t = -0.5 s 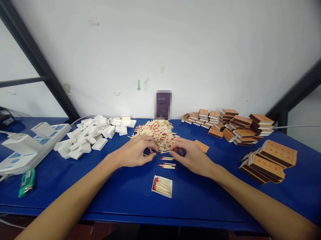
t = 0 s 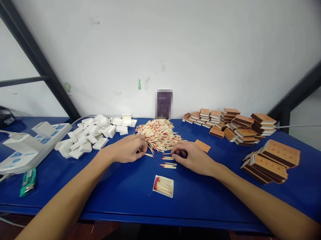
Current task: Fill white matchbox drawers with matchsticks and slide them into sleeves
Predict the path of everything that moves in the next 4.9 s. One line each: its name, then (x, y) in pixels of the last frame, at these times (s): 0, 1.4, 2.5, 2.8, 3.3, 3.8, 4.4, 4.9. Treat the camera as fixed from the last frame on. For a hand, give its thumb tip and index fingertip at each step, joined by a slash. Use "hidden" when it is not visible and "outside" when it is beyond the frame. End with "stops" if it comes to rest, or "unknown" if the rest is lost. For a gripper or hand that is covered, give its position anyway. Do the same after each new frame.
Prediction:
left hand: (144, 153)/(144, 155) (162, 152)/(164, 153) (159, 159)/(159, 158) (158, 161)/(159, 159) (161, 162)/(161, 160) (167, 165)/(163, 162) (163, 160)/(161, 161) (161, 165)/(161, 165)
right hand: (174, 155)/(173, 158) (172, 155)/(173, 158) (169, 162)/(169, 159) (171, 169)/(167, 159) (170, 166)/(168, 162) (168, 163)/(169, 164) (171, 161)/(167, 164) (171, 165)/(168, 168)

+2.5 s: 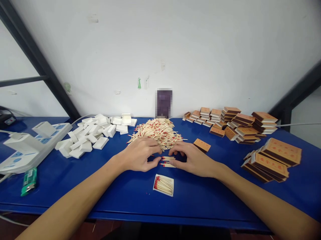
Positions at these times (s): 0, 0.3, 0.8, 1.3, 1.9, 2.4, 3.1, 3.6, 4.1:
small bunch of red-tipped matchsticks: (168, 162) (168, 162) (169, 161) (169, 160) (167, 159) (166, 161) (166, 182) stops
single matchstick: hidden hidden hidden hidden hidden hidden (168, 160) (166, 162) (158, 165)
left hand: (160, 158)/(160, 157) (158, 160)/(159, 158) (161, 161)/(161, 159) (167, 164)/(163, 161) (163, 159)/(161, 160) (161, 164)/(161, 164) (164, 160)/(165, 159) (162, 160)/(160, 162) (150, 163)/(150, 167)
right hand: (169, 162)/(169, 158) (171, 168)/(167, 158) (171, 165)/(168, 162) (169, 162)/(169, 163) (171, 160)/(167, 163) (171, 164)/(169, 167) (169, 183)/(167, 190) (161, 182)/(165, 188) (171, 173)/(173, 176)

